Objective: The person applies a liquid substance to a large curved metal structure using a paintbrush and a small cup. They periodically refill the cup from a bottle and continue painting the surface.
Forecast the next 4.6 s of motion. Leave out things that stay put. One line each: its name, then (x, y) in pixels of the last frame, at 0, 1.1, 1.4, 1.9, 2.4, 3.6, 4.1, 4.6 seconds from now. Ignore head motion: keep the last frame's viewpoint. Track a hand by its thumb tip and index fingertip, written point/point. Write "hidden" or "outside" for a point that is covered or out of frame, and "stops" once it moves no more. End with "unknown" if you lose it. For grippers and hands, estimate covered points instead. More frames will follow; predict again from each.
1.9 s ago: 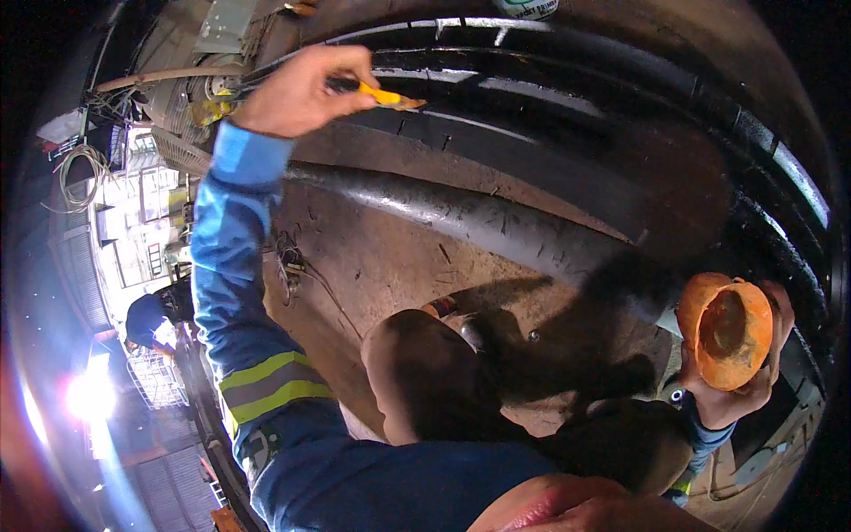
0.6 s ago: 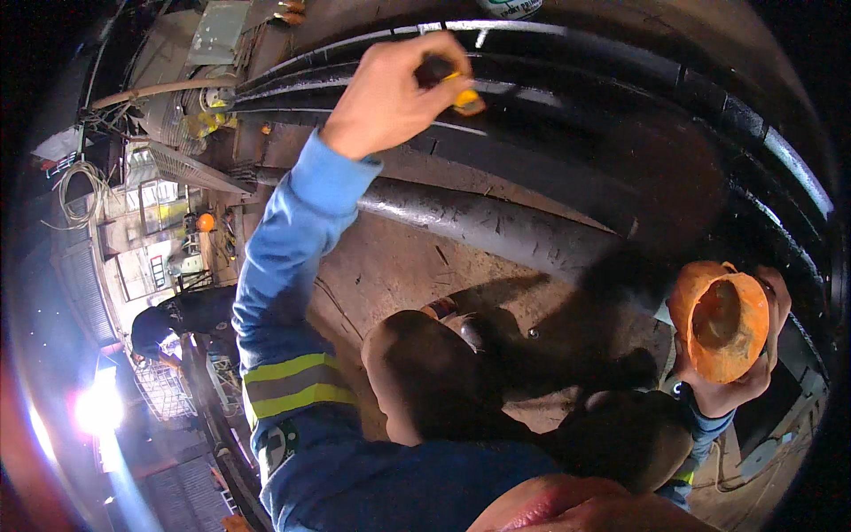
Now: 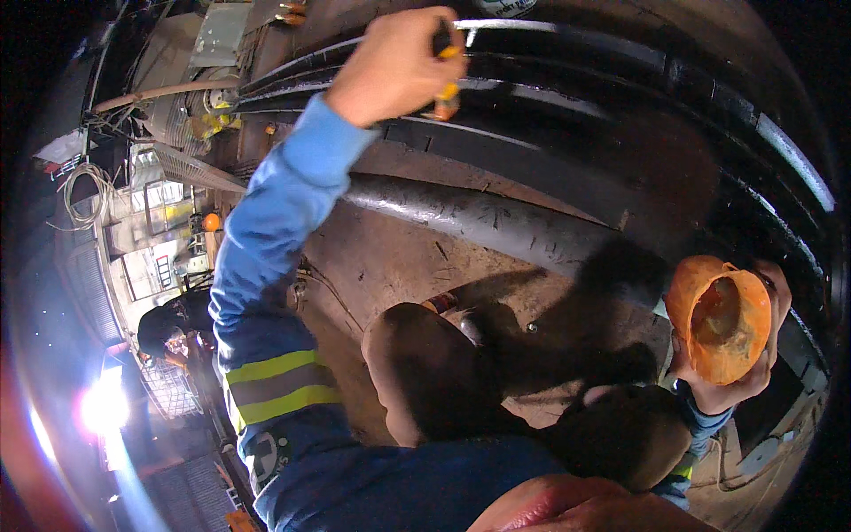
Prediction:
yellow-handled paintbrush: (449, 80) (462, 72) (628, 116) (536, 69) (719, 144) (609, 107) (569, 397) (586, 400)
small orange cup: (719, 318) (742, 336) (754, 338) (765, 350) (766, 355) (750, 361) (680, 321) (631, 326)
left hand: (460, 55)/(448, 48) (463, 28)/(453, 26) (667, 90)/(648, 64) (548, 41)/(538, 25) (745, 120)/(729, 107) (626, 115)/(614, 96) (479, 416)/(472, 419) (574, 390)/(585, 402)
right hand: (679, 357)/(740, 278) (705, 354)/(765, 308) (697, 374)/(774, 314) (712, 375)/(780, 327) (718, 374)/(781, 333) (715, 367)/(773, 340) (672, 349)/(714, 321) (637, 354)/(668, 328)

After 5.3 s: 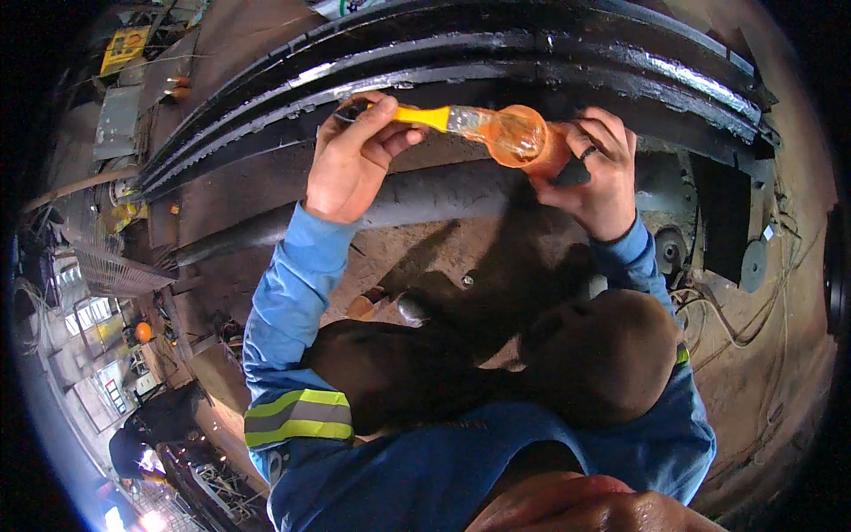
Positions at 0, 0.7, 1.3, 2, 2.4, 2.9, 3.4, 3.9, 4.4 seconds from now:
yellow-handled paintbrush: (428, 118) (299, 99) (326, 119) (263, 143) (264, 146) (306, 120) (432, 105) (494, 123) (342, 130)
small orange cup: (524, 140) (541, 143) (557, 149) (553, 152) (541, 158) (521, 178) (529, 177) (531, 180) (537, 187)
left hand: (379, 105)/(386, 99) (279, 97)/(269, 96) (317, 129)/(311, 133) (262, 154)/(258, 161) (262, 159)/(256, 167) (309, 143)/(296, 147) (429, 129)/(419, 131) (494, 155)/(483, 157) (336, 152)/(323, 159)
right hand: (547, 181)/(560, 131) (555, 180)/(568, 131) (566, 186)/(581, 141) (560, 185)/(572, 143) (548, 189)/(555, 146) (528, 208)/(535, 169) (542, 210)/(549, 167) (539, 214)/(548, 170) (547, 208)/(552, 165)

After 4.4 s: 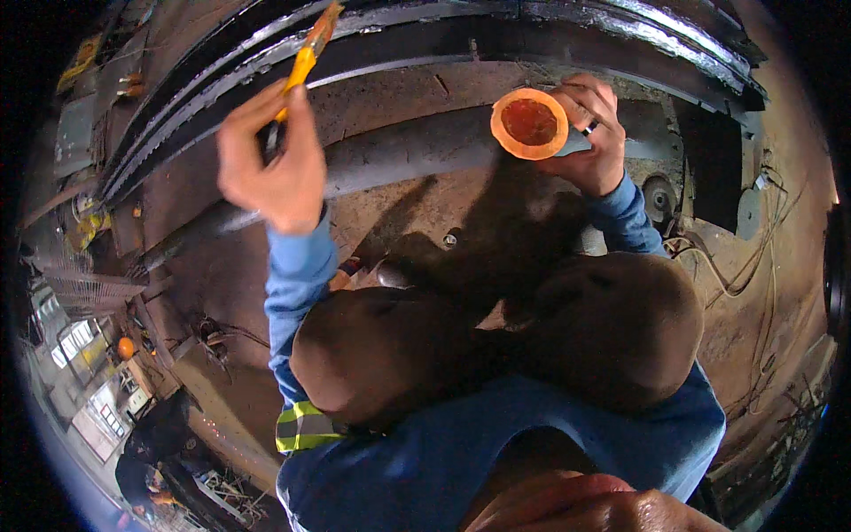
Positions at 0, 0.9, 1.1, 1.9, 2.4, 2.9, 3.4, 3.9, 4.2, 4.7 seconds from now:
yellow-handled paintbrush: (303, 64) (469, 150) (445, 139) (342, 103) (162, 86) outside outside outside outside outside
small orange cup: (529, 125) (496, 138) (489, 141) (509, 113) (492, 130) (497, 139) (488, 151) (494, 155) (500, 154) (503, 154)
left hand: (297, 91)/(281, 98) (467, 162)/(459, 152) (438, 141)/(425, 133) (299, 134)/(307, 118) (167, 136)/(150, 91) outside outside outside outside outside
right hand: (539, 150)/(547, 99) (526, 160)/(517, 111) (521, 165)/(513, 115) (516, 147)/(522, 105) (505, 170)/(507, 122) (515, 169)/(515, 118) (509, 177)/(507, 127) (520, 179)/(516, 131) (525, 179)/(526, 128) (527, 181)/(525, 131)

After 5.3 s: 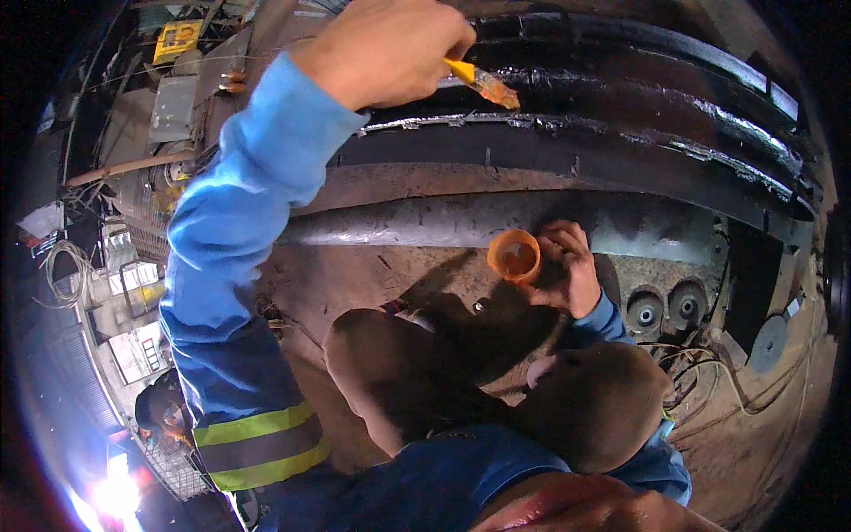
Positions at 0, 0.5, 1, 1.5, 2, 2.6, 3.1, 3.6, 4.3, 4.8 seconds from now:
yellow-handled paintbrush: (468, 73) (321, 113) (310, 108) (266, 145) (293, 171) (287, 173) (306, 167) (290, 171) (307, 269) (319, 316)
small orange cup: (515, 257) (526, 242) (527, 251) (526, 259) (526, 260) (520, 261) (522, 252) stops
left hand: (441, 62)/(441, 52) (298, 112)/(300, 101) (292, 119)/(290, 108) (255, 155)/(255, 149) (289, 187)/(285, 177) (294, 191)/(289, 186) (316, 181)/(306, 178) (307, 187)/(295, 180) (298, 241)/(288, 232) (320, 311)/(314, 306)
right hand: (526, 293)/(533, 241) (534, 265)/(544, 235) (532, 265)/(542, 241) (533, 268)/(538, 245) (532, 270)/(538, 243) (530, 271)/(532, 245) (568, 281)/(569, 254) (604, 256)/(587, 229) (428, 276)/(404, 262) (418, 314)/(397, 287)

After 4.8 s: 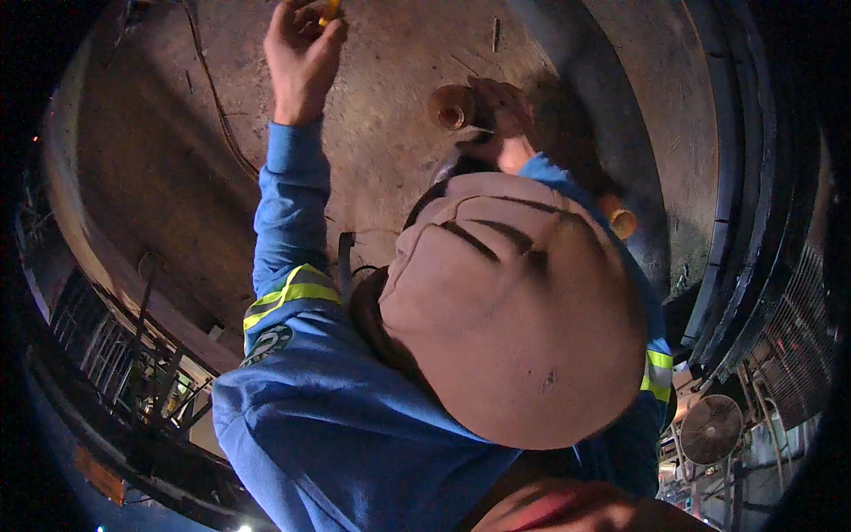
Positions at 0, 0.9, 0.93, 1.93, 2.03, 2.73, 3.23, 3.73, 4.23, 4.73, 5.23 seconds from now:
yellow-handled paintbrush: (328, 11) outside outside hidden hidden hidden hidden hidden hidden hidden hidden
nearly empty glass bottle with white label: (452, 106) (698, 216) (696, 217) (488, 102) stops
left hand: (346, 5)/outside (475, 37)/(465, 2) (476, 39)/(468, 6) unknown
right hand: (467, 139)/(478, 85) (680, 235)/(685, 192) (679, 233)/(686, 192) (521, 165)/(511, 149) (604, 237)/(598, 229) unknown

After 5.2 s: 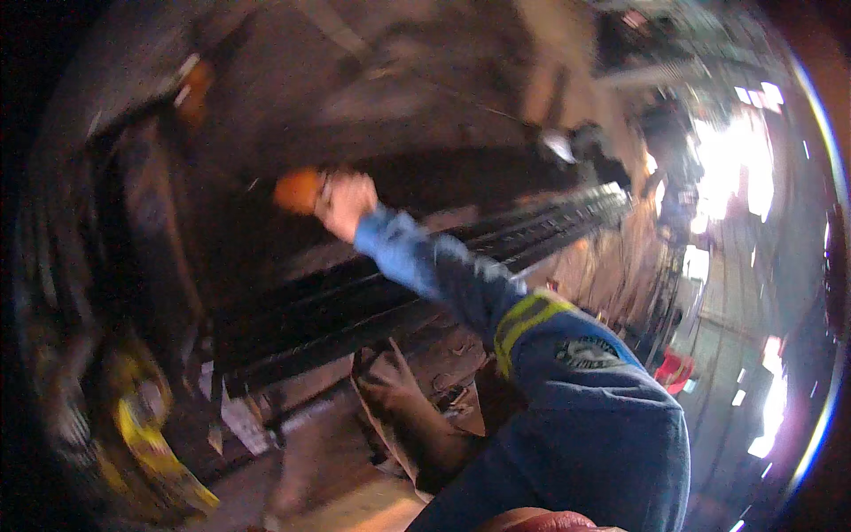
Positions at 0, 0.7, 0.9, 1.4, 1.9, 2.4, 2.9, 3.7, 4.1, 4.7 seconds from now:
yellow-handled paintbrush: (462, 462) (661, 307) (677, 296) (651, 341) (660, 375) (662, 357) (655, 348) (641, 336) (648, 334) (647, 320)
bottle of amber liquid: (303, 192) (539, 314) (578, 335) (635, 367) (660, 400) (662, 379) (657, 364) (648, 354) (652, 353) (645, 336)
left hand: (324, 432)/(298, 428) (639, 359)/(657, 320) (642, 349)/(665, 319) (631, 375)/(641, 352) (646, 408)/(654, 394) (650, 385)/(660, 372) (651, 370)/(655, 357) (637, 363)/(640, 347) (642, 360)/(646, 344) (641, 344)/(646, 331)
right hand: (318, 200)/(326, 190) (680, 335)/(674, 334) (700, 339)/(695, 334) (682, 371)/(673, 373) (675, 397)/(674, 399) (673, 379)/(673, 380) (667, 359)/(667, 359) (661, 351)/(661, 347) (663, 352)/(666, 350) (674, 335)/(676, 330)

